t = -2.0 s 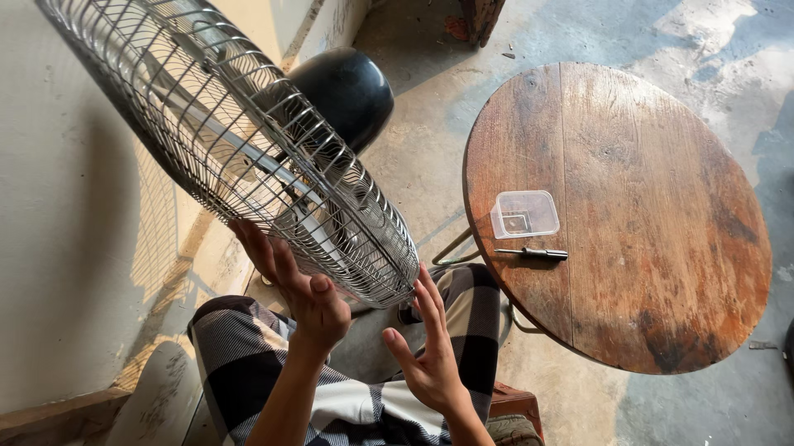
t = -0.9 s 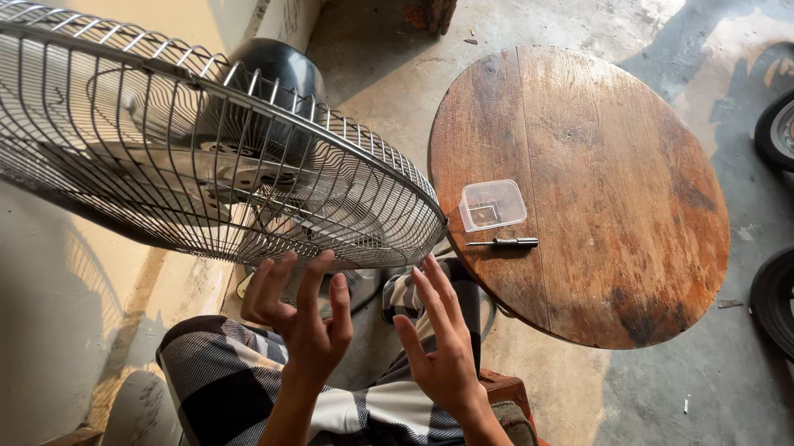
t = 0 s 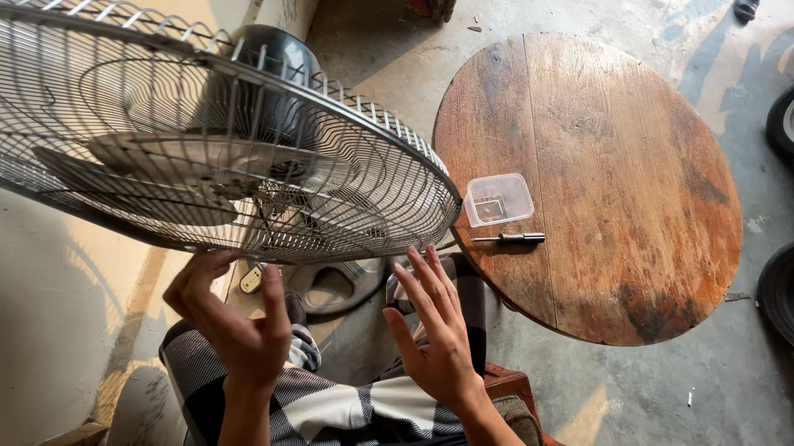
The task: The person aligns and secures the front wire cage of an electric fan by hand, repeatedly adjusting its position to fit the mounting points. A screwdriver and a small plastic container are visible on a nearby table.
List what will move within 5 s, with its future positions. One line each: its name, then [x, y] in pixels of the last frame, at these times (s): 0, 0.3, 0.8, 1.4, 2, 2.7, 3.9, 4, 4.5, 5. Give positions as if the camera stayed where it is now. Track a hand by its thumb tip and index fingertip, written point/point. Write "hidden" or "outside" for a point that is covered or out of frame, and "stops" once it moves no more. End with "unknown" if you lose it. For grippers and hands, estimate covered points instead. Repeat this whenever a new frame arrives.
pedestal fan with wire cage: [236, 151] [223, 149] [213, 151] [241, 148] [319, 147] [352, 141] [394, 145] [396, 145] [394, 151] [398, 146]
left hand: [273, 269]/[231, 257] [260, 276]/[224, 260] [61, 208]/outside [118, 251]/outside [252, 317]/[163, 270] [320, 381]/[320, 309] [313, 310]/[317, 287] [315, 304]/[318, 290] stops
right hand: [389, 313]/[398, 268] [365, 306]/[373, 260] [337, 284]/[359, 228] [355, 260]/[392, 199] [347, 250]/[389, 183] [372, 283]/[400, 230] [342, 326]/[342, 304] [345, 323]/[345, 309] [344, 320]/[342, 311] [346, 314]/[342, 302]

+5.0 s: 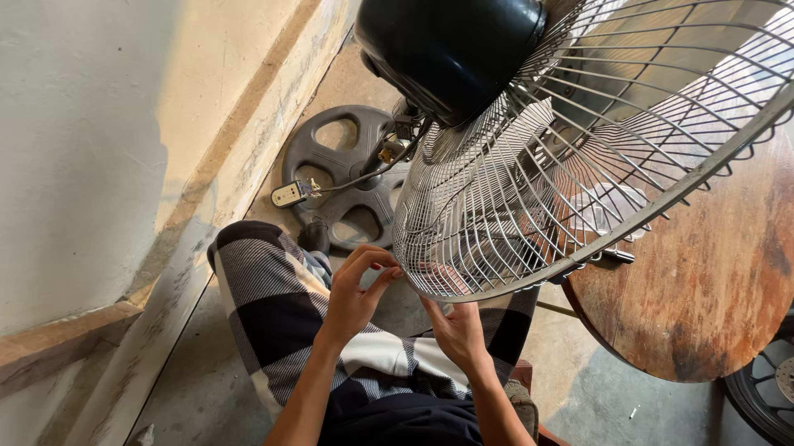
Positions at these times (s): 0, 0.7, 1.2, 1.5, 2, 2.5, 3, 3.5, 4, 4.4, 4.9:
pedestal fan with wire cage: [552, 136] [545, 149] [543, 137] [541, 133] [570, 130] [582, 129] [635, 127] [646, 112] [608, 111] [585, 116] [583, 119]
left hand: [401, 273]/[397, 263] [409, 296]/[395, 273] [402, 296]/[389, 282] [382, 308]/[366, 290] [444, 310]/[417, 287] [484, 291]/[464, 252] [512, 267]/[497, 165] [607, 164]/[574, 28] [496, 129]/outside [451, 129]/[420, 1] [444, 108]/outside
right hand: [421, 293]/[418, 278] [448, 295]/[442, 289] [469, 285]/[475, 264] [477, 282]/[497, 258] [547, 262]/[577, 229] [487, 288]/[574, 243] [590, 188]/[644, 67] outside outside outside/[779, 15] outside/[777, 76]

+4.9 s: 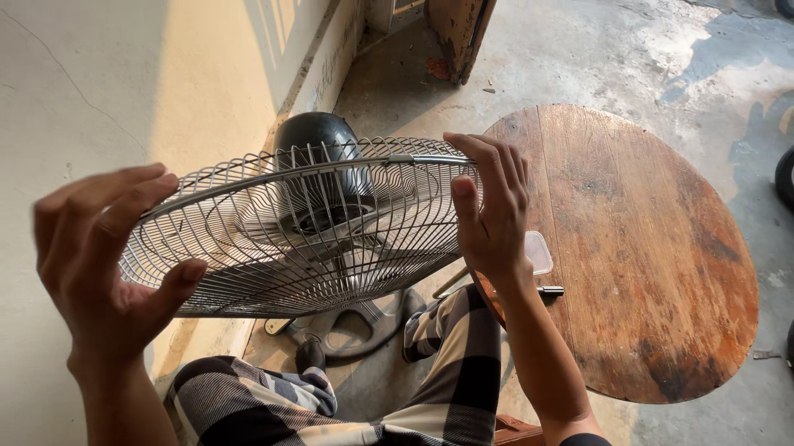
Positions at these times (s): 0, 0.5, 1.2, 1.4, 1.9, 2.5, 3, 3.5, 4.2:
pedestal fan with wire cage: [313, 223] [293, 225] [290, 233] [288, 233] [281, 229] [282, 226] [274, 228] [265, 228] [269, 234]
left hand: [211, 254]/[162, 192] [328, 192]/[269, 147] [269, 231]/[229, 159] [264, 238]/[223, 163] [230, 252]/[182, 169] [199, 263]/[149, 182] [237, 302]/[166, 260] [285, 330]/[225, 301] [360, 359]/[291, 328]
right hand: [466, 180]/[455, 142] [417, 198]/[426, 160] [428, 274]/[457, 196] [434, 278]/[467, 203] [423, 297]/[472, 230] [439, 314]/[471, 252] [468, 324]/[464, 267] [462, 320]/[464, 271] [423, 349]/[433, 297]

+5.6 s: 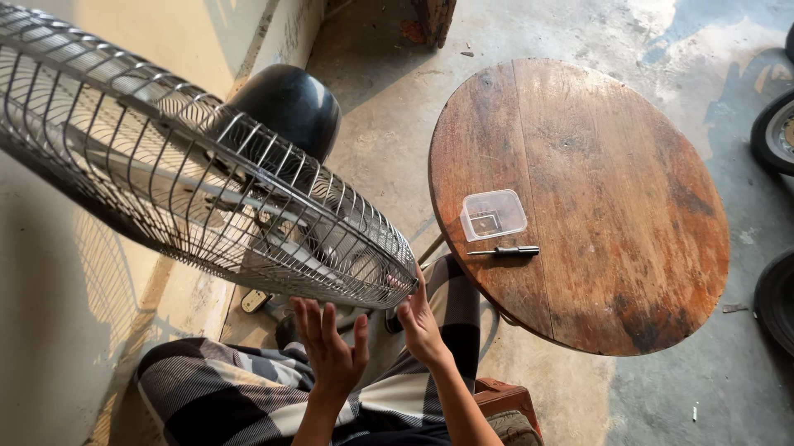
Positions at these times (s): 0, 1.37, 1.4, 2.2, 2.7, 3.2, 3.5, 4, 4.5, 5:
pedestal fan with wire cage: [223, 180] [221, 179] [222, 178] [214, 180] [223, 189] [213, 179] [215, 179] [208, 178] [213, 177] [211, 168]
left hand: [362, 318]/[327, 304] [375, 327]/[373, 310] [375, 327]/[372, 310] [365, 317]/[381, 314] [353, 314]/[368, 295] [360, 293]/[376, 269] [361, 296]/[377, 274] [364, 299]/[369, 275] [366, 298]/[372, 275] [366, 294]/[375, 272]
right hand: [404, 305]/[413, 260] [401, 317]/[391, 291] [400, 319]/[389, 293] [404, 314]/[393, 291] [403, 301]/[398, 284] [387, 309]/[399, 282] [388, 305]/[400, 281] [386, 308]/[398, 286] [394, 306]/[398, 291] [387, 302]/[399, 291]

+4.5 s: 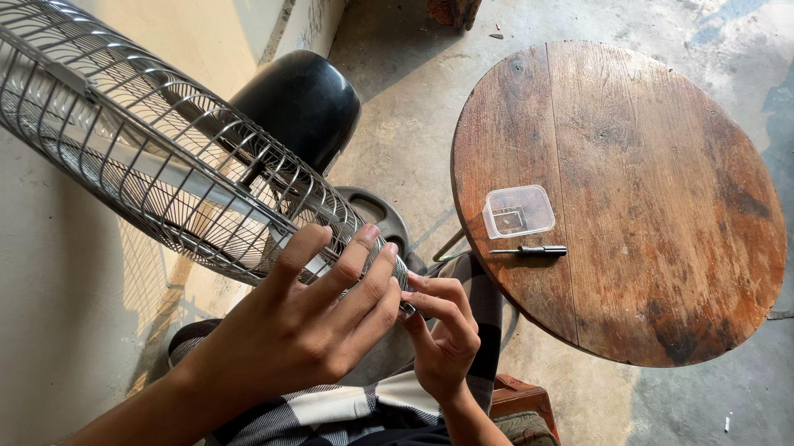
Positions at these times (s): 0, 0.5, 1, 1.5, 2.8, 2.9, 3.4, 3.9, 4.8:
pedestal fan with wire cage: [211, 173] [209, 165] [206, 173] [219, 166] [212, 185] [211, 187] [209, 187] [222, 187] [221, 203]
left hand: [371, 306]/[379, 281] [372, 301]/[382, 278] [361, 313]/[374, 288] [367, 307]/[378, 288] [362, 336]/[364, 323] [353, 339]/[363, 332] [348, 375]/[364, 371] [354, 337]/[333, 316] [346, 331]/[334, 307]
right hand: [402, 310]/[407, 296] [395, 306]/[407, 296] [383, 313]/[395, 294] [390, 301]/[382, 225] [372, 333]/[368, 245] [359, 333]/[362, 250] [363, 335]/[367, 250] [382, 333]/[383, 251] [415, 300]/[389, 268]

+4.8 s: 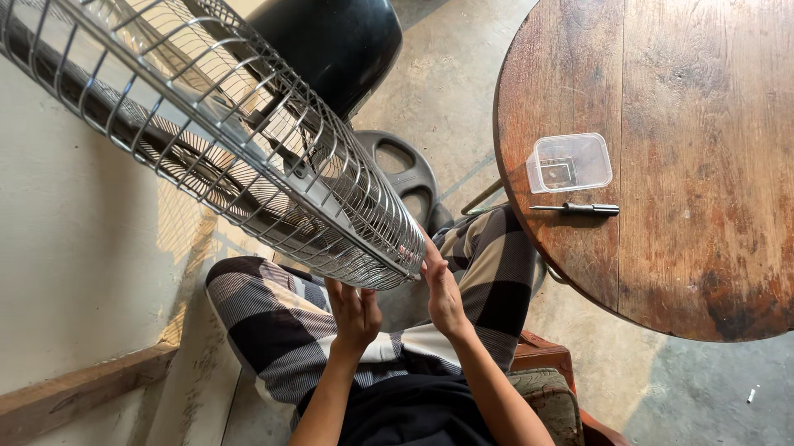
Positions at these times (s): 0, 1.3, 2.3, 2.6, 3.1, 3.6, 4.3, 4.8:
pedestal fan with wire cage: [242, 142] [254, 169] [243, 188] [243, 187] [248, 188] [249, 196] [245, 169] [239, 133]
left hand: [367, 287]/[356, 262] [384, 287]/[382, 268] [370, 286]/[372, 270] [369, 290]/[371, 273] [358, 282]/[362, 266] [360, 267]/[373, 251] [365, 253]/[380, 239] [313, 280]/[315, 274]
right hand: [444, 264]/[417, 226] [394, 261]/[394, 238] [402, 263]/[394, 250] [402, 261]/[397, 249] [399, 254]/[394, 251] [405, 252]/[397, 249] [407, 255]/[394, 251] [418, 272]/[403, 255]

